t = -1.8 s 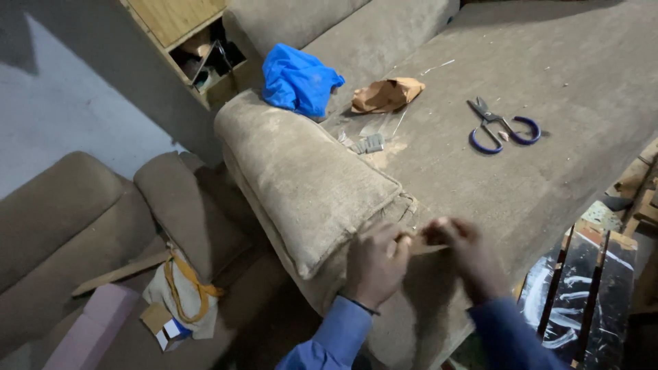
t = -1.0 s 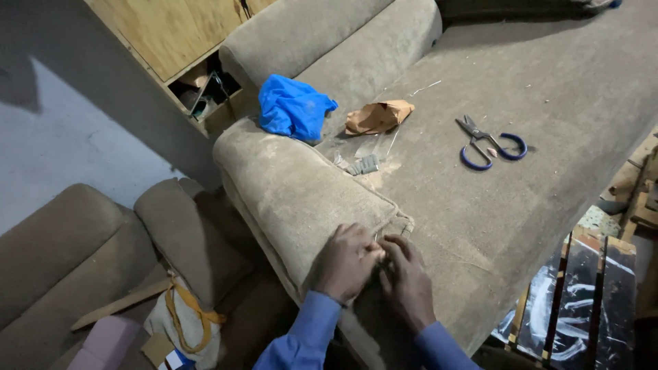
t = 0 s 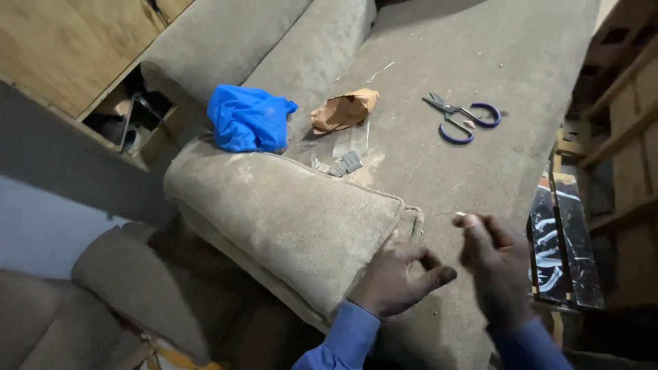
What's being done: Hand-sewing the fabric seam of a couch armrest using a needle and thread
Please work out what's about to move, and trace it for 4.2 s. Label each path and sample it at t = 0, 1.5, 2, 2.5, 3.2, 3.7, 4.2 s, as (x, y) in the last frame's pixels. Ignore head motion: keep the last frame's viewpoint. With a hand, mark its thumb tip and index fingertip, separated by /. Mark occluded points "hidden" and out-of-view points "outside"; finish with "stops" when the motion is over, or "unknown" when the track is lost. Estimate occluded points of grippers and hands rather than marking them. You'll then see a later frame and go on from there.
curved sewing needle with beige thread: (454, 214) hidden hidden hidden (428, 226) (418, 218) hidden
right hand: (471, 218)/(457, 223) (405, 242)/(394, 261) (466, 256)/(460, 243) (531, 219)/(528, 206) (437, 236)/(435, 226) (412, 230)/(416, 226) (423, 248)/(420, 245)

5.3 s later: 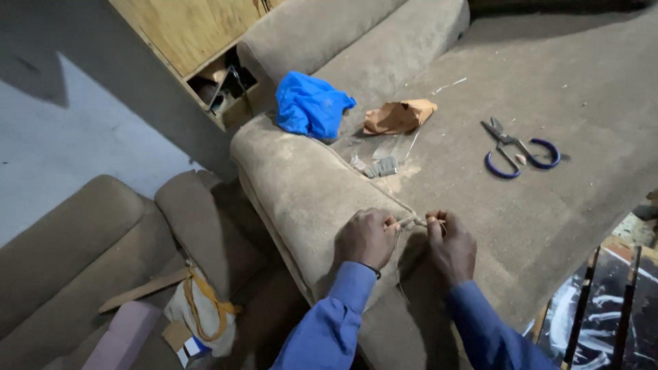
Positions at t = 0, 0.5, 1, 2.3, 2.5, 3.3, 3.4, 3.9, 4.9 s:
curved sewing needle with beige thread: (419, 222) (420, 224) (420, 223) (417, 225) (416, 225) (402, 228) (402, 236) (411, 233) (429, 227)
left hand: (396, 227)/(391, 232) (397, 224)/(392, 227) (399, 223)/(392, 226) (398, 224)/(392, 227) (399, 224)/(393, 227) (399, 225)/(392, 227) (398, 229)/(393, 228) (386, 248)/(397, 245) (403, 245)/(397, 242)
right hand: (430, 220)/(431, 217) (430, 221)/(432, 220) (429, 221)/(432, 221) (423, 226)/(430, 226) (422, 226)/(431, 230) (422, 230)/(423, 224) (428, 233)/(429, 223) (428, 228)/(436, 232) (425, 236)/(435, 217)

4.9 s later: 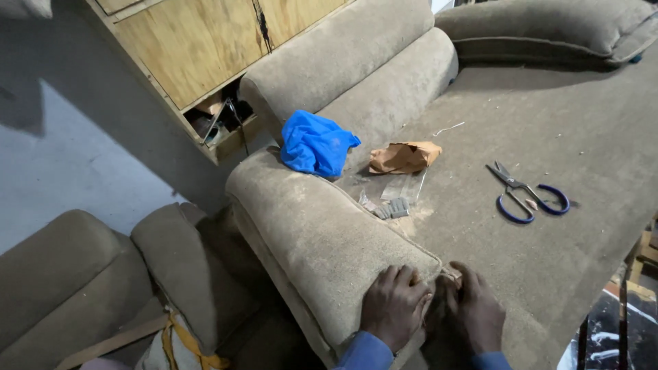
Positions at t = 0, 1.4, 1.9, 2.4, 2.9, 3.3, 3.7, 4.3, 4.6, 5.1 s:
curved sewing needle with beige thread: (448, 274) (614, 301) (504, 273) (444, 294) (519, 334) (507, 338) (488, 314) (446, 269) (441, 270) (441, 271)
left hand: (429, 296)/(423, 293) (448, 326)/(424, 339) outside outside (472, 329)/(444, 337) (436, 332)/(411, 348) (430, 323)/(426, 307) (426, 273)/(417, 274) stops
right hand: (445, 284)/(453, 264) (625, 304)/(625, 309) (515, 284)/(502, 273) (414, 328)/(425, 314) (523, 338)/(524, 341) (514, 341)/(511, 338) (497, 319)/(489, 298) (455, 272)/(452, 269) stops

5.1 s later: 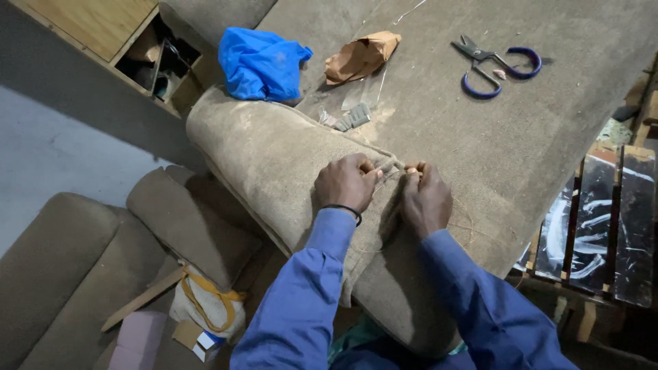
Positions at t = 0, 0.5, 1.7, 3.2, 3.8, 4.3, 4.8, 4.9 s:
curved sewing needle with beige thread: (403, 171) (397, 169) (390, 174) (375, 192) (373, 193) (378, 203) stops
left hand: (378, 173)/(372, 177) (379, 173)/(373, 177) (374, 185)/(371, 175) (368, 186)/(368, 177) (361, 196)/(369, 193) (376, 205)/(373, 199) (372, 202)/(365, 200) (371, 207)/(363, 200)
right hand: (413, 172)/(412, 171) (405, 171)/(404, 170) (405, 172)/(401, 168) (403, 186)/(402, 180) (407, 171)/(407, 170) (378, 236)/(394, 220) (441, 208)/(432, 208) (446, 212)/(440, 208)

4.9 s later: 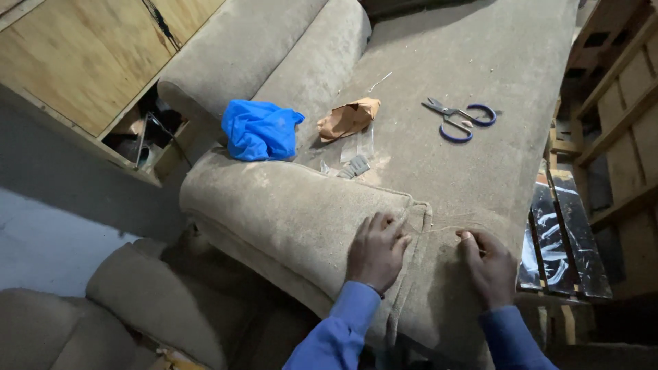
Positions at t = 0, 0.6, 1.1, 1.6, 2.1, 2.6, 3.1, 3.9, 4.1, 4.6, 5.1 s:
curved sewing needle with beige thread: (409, 234) (375, 226) (456, 206) (453, 229) (412, 253) (430, 242) (488, 246) (478, 190) (443, 198) (424, 203) (420, 204)
left hand: (408, 240)/(399, 235) (384, 229)/(388, 241) (445, 243)/(447, 253) (375, 223)/(372, 251) (449, 314)/(423, 329) (423, 256)/(420, 250) (438, 256)/(419, 273) (405, 236)/(399, 225) (419, 229)/(402, 216) (405, 220)/(402, 217) (406, 212)/(398, 214)
right hand: (467, 236)/(459, 234) (396, 257)/(392, 242) (468, 208)/(452, 220) (519, 193)/(516, 166) (412, 265)/(417, 252) (443, 249)/(437, 240) (501, 258)/(500, 238) (488, 186)/(475, 193) (455, 193)/(448, 195) (429, 205)/(433, 203) (421, 203)/(431, 204)

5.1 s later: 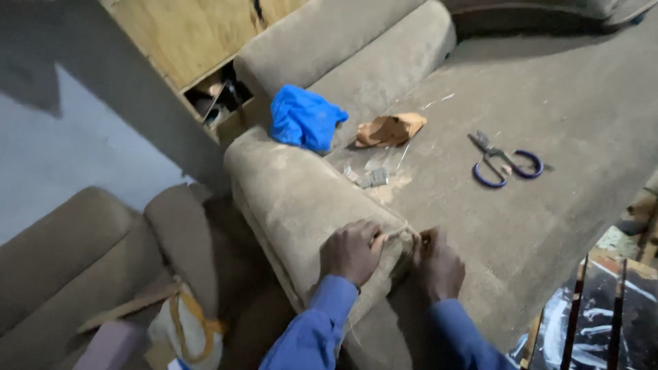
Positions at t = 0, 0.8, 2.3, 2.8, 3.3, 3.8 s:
curved sewing needle with beige thread: (414, 236) (413, 235) (397, 242) (401, 238) (386, 245) (374, 255)
left hand: (383, 237)/(377, 237) (378, 238)/(373, 238) (379, 242)/(375, 241) (374, 237)/(373, 235) (374, 237)/(371, 236) (356, 257)/(367, 249)
right hand: (415, 236)/(426, 241) (415, 237)/(428, 243) (405, 245)/(412, 242) (411, 240)/(421, 243) (406, 244)/(414, 242) (413, 246)/(420, 240)

